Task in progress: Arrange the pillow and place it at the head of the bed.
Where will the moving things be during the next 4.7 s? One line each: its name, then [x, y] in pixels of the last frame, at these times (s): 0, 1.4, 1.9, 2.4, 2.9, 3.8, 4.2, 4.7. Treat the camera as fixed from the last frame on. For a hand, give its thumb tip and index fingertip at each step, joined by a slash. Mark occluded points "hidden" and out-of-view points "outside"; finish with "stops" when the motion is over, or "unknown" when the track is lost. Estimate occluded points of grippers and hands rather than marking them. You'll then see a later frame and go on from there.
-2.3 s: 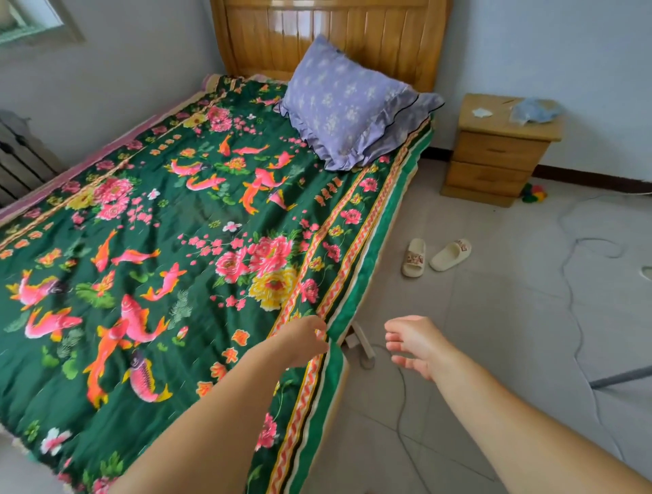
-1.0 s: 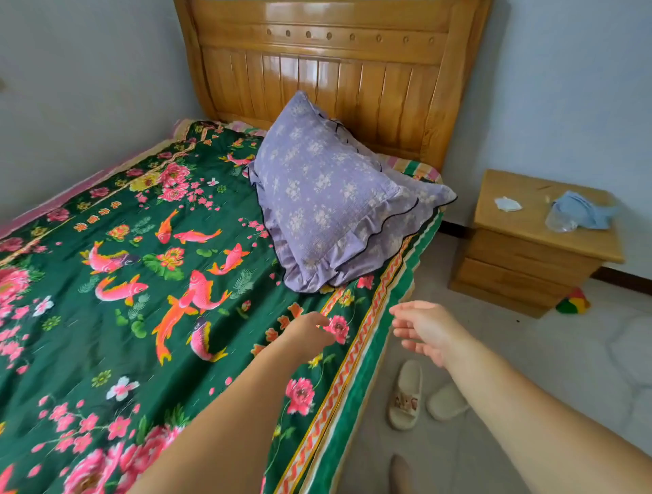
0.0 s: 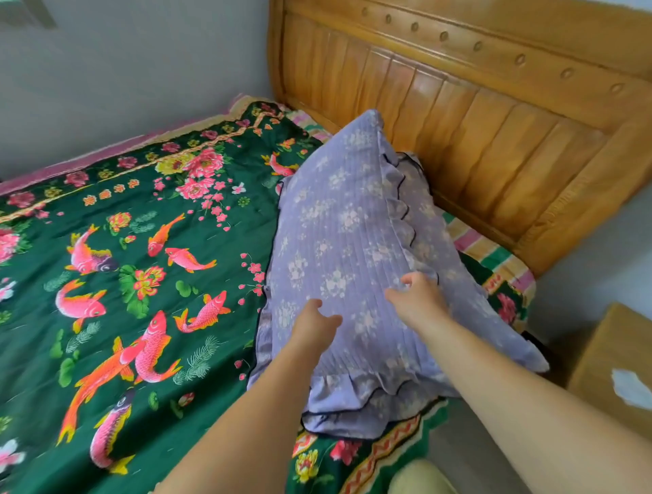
purple floral ruffled pillow: [341, 265] [343, 256] [285, 232] [105, 262] [193, 260] hidden hidden hidden
purple floral ruffled pillow: [453, 285] [426, 278] [349, 235] [240, 274] [287, 301] stops
green koi-patterned quilt: [122, 316] [122, 316] [122, 316] [122, 316] [122, 316] [122, 316] [331, 262] [334, 250]
left hand: [338, 314]/[318, 301] [358, 239]/[334, 232] [263, 200]/[269, 203] [129, 190]/[126, 179] [341, 211]/[333, 203] [414, 260]/[406, 260] [434, 274]/[416, 263] [457, 301]/[434, 287]
right hand: [390, 283]/[405, 272] [415, 240]/[420, 238] [321, 192]/[314, 187] [189, 218]/[178, 206] [401, 227]/[398, 233] [439, 241]/[450, 216] [443, 248]/[439, 214] [465, 216]/[455, 211]

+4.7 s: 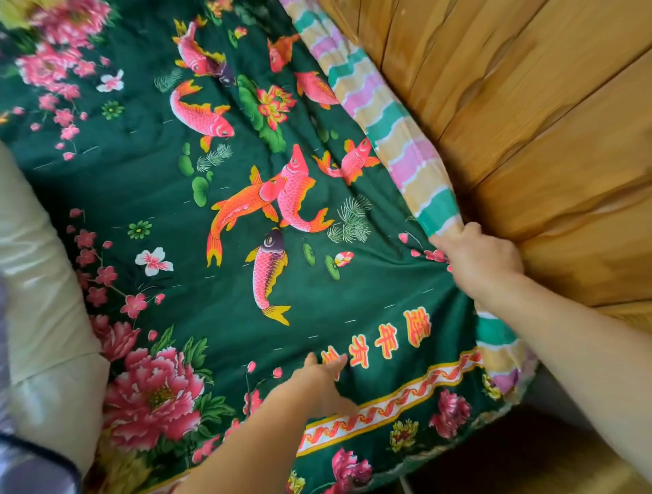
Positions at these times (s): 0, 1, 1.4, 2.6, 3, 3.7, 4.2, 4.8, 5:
green koi-patterned quilt: [224, 234] [171, 147] [171, 147] [171, 147] [171, 147] [171, 147] [171, 147] [171, 147] [166, 140]
left hand: [356, 410]/[346, 352] [288, 468]/[312, 427] [281, 370]/[296, 345] [288, 234]/[284, 175] [256, 161]/[248, 150] [237, 58]/[221, 45] [232, 37]/[216, 23] [230, 42]/[216, 33] [230, 43]/[215, 34]
right hand: [449, 249]/[438, 229] [413, 383]/[368, 371] [365, 313]/[355, 306] [289, 155]/[286, 112] [290, 156]/[286, 115] [268, 85]/[276, 53] [271, 90]/[274, 55] outside outside

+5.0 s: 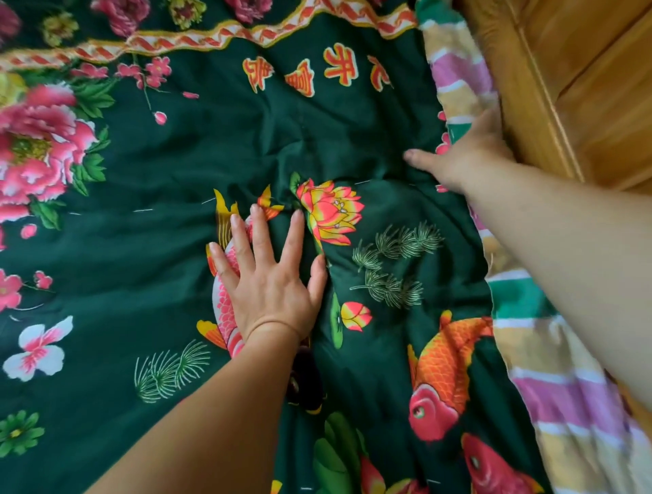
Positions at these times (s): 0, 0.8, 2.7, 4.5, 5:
green koi-patterned quilt: [173, 306] [170, 299] [213, 137] hidden [77, 354]
left hand: [315, 255]/[291, 215] [317, 257]/[288, 216] [344, 65]/[311, 31] [341, 85]/[311, 61] [333, 74]/[311, 48]
right hand: [404, 152]/[489, 112] [377, 212]/[384, 167] outside unknown

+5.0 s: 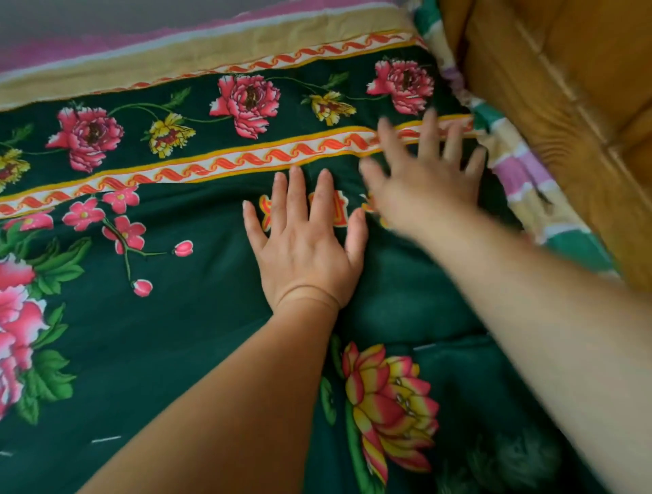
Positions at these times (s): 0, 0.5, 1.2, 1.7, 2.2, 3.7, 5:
left hand: [358, 212]/[324, 169] [353, 211]/[318, 166] [359, 335]/[350, 275] unknown
right hand: [363, 158]/[385, 115] [377, 374]/[383, 317] [370, 370]/[366, 317] unknown

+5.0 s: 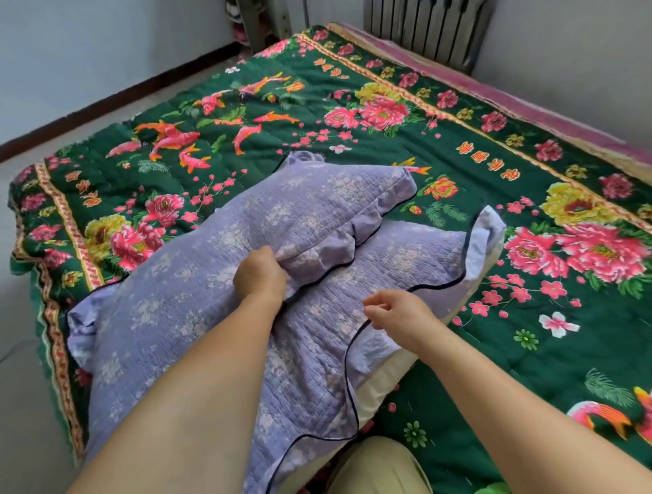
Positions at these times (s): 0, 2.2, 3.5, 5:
purple floral ruffled pillow: [219, 270] outside outside outside
left hand: [263, 263]/[265, 262] outside outside/[633, 463] outside
right hand: [364, 304]/[360, 304] outside outside outside

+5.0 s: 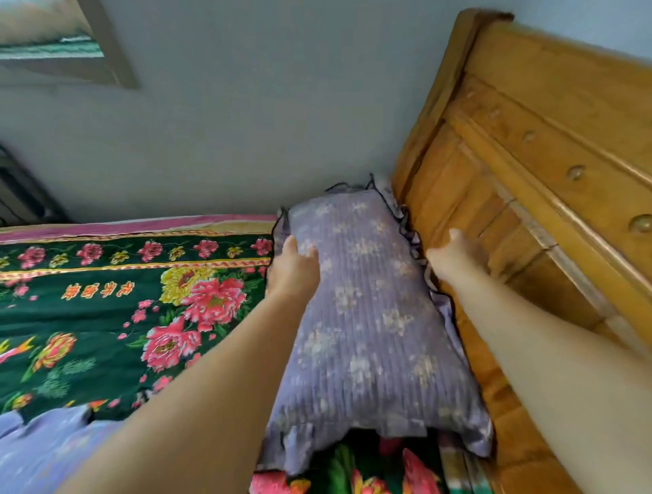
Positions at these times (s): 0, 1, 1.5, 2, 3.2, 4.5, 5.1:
purple floral ruffled pillow: [46, 453] [46, 453] [46, 453] [46, 453] outside outside [257, 484]
left hand: [310, 244]/[292, 232] [9, 459]/[15, 356] unknown
right hand: [432, 246]/[452, 231] [295, 436]/[325, 345] outside outside outside outside [257, 446]/[301, 397]

